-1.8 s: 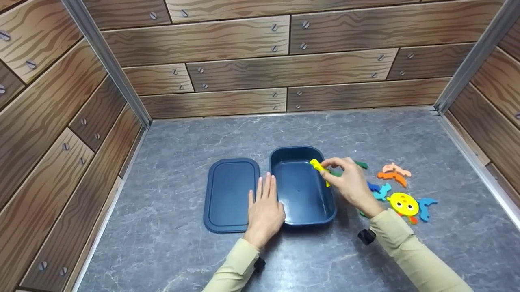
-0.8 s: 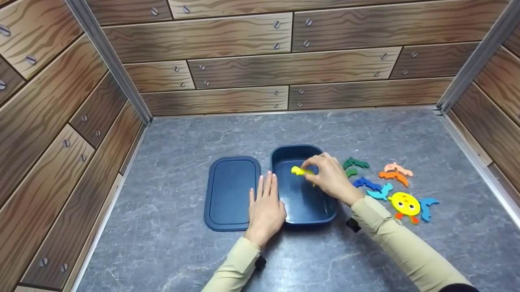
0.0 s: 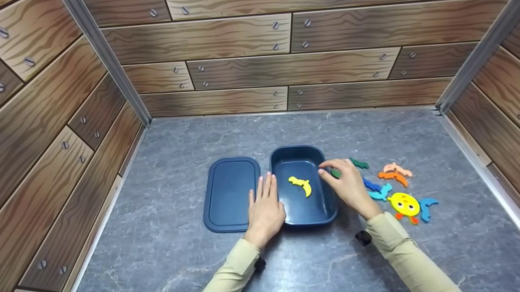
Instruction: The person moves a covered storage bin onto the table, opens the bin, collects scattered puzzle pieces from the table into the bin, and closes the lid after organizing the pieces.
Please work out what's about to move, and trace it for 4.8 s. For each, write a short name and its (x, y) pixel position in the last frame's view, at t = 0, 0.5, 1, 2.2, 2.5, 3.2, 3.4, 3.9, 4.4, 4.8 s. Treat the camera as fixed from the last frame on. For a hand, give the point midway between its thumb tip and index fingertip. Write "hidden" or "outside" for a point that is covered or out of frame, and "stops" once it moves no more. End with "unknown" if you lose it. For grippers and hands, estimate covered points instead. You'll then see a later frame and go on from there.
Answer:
green curved puzzle piece: (337, 174) (337, 174) (337, 174) (341, 175) (342, 175) (344, 172) (344, 169) (345, 167) (344, 165) (338, 163)
right hand: (324, 172) (341, 170) (346, 174) (343, 180) (343, 179) (345, 175) (347, 174) (349, 171) (350, 168) (345, 167)

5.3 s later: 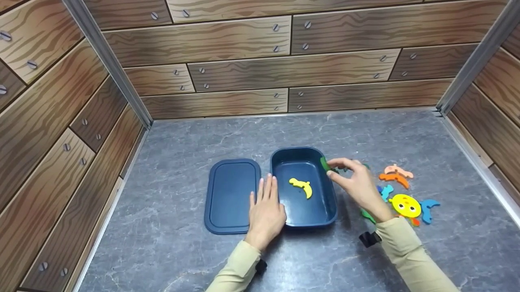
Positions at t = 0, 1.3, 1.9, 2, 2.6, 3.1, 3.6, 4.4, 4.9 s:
green curved puzzle piece: (326, 165) (296, 197) stops
right hand: (332, 171) (308, 185) (325, 178) (330, 176) (348, 169) (352, 167) (353, 167) (353, 170) (354, 172)

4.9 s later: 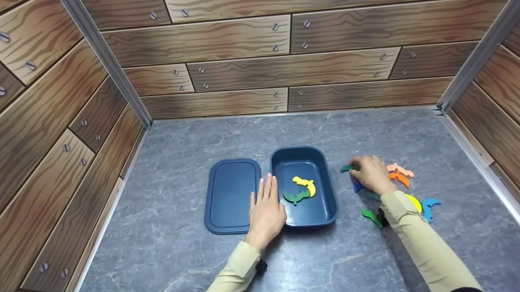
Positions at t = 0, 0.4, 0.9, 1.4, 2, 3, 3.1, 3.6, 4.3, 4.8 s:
dark green curved puzzle piece: (350, 168) (350, 169) (351, 168) (351, 166) (347, 167) (317, 161) (313, 163) (303, 170) (296, 187) (296, 187)
right hand: (355, 172) (355, 173) (355, 173) (356, 171) (351, 165) (323, 165) (320, 167) (307, 175) (304, 178) (327, 174)

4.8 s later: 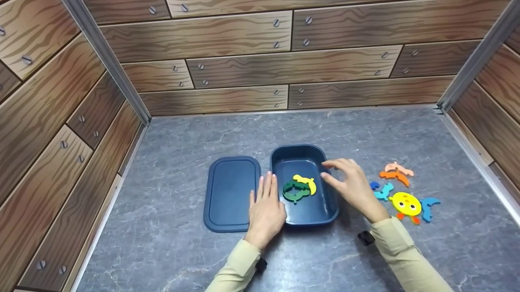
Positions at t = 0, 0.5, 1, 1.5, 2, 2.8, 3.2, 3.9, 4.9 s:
dark blue curved puzzle piece: (374, 185) (374, 185) (374, 185) (365, 188) (361, 189) (357, 186) (358, 177) (360, 170) (334, 166)
right hand: (327, 173) (350, 176) (362, 183) (363, 192) (360, 192) (360, 189) (360, 180) (364, 167) (336, 164)

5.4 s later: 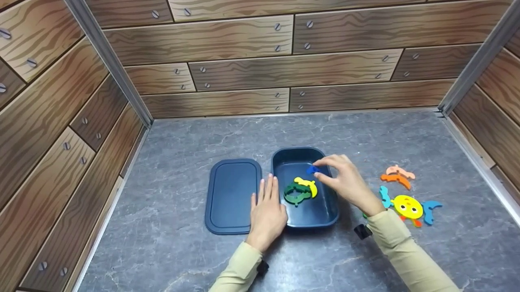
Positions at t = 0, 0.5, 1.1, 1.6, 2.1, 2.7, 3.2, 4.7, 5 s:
dark blue curved puzzle piece: (314, 170) (305, 176) stops
light green curved puzzle piece: (383, 220) (383, 220) (383, 220) (383, 220) (383, 220) (383, 220) (376, 216) (361, 194) (360, 188)
right hand: (320, 174) (310, 179) (314, 178) (334, 178) (355, 189) (369, 207) (369, 216) (364, 187) (365, 181)

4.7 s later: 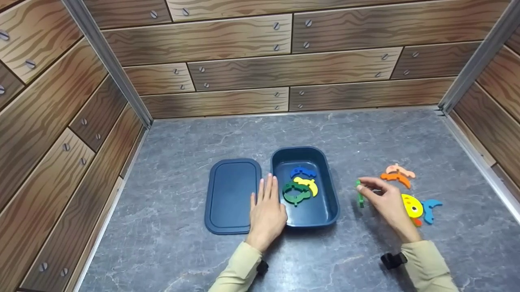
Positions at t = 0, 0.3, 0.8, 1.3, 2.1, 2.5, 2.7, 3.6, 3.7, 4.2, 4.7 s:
light green curved puzzle piece: (360, 194) (359, 188) (354, 180) (343, 173) (312, 168) (304, 172) (302, 174) (301, 190) stops
right hand: (364, 186) (365, 180) (361, 172) (351, 166) (317, 169) (308, 174) (305, 177) (326, 178) (330, 179) (351, 187) (371, 194)

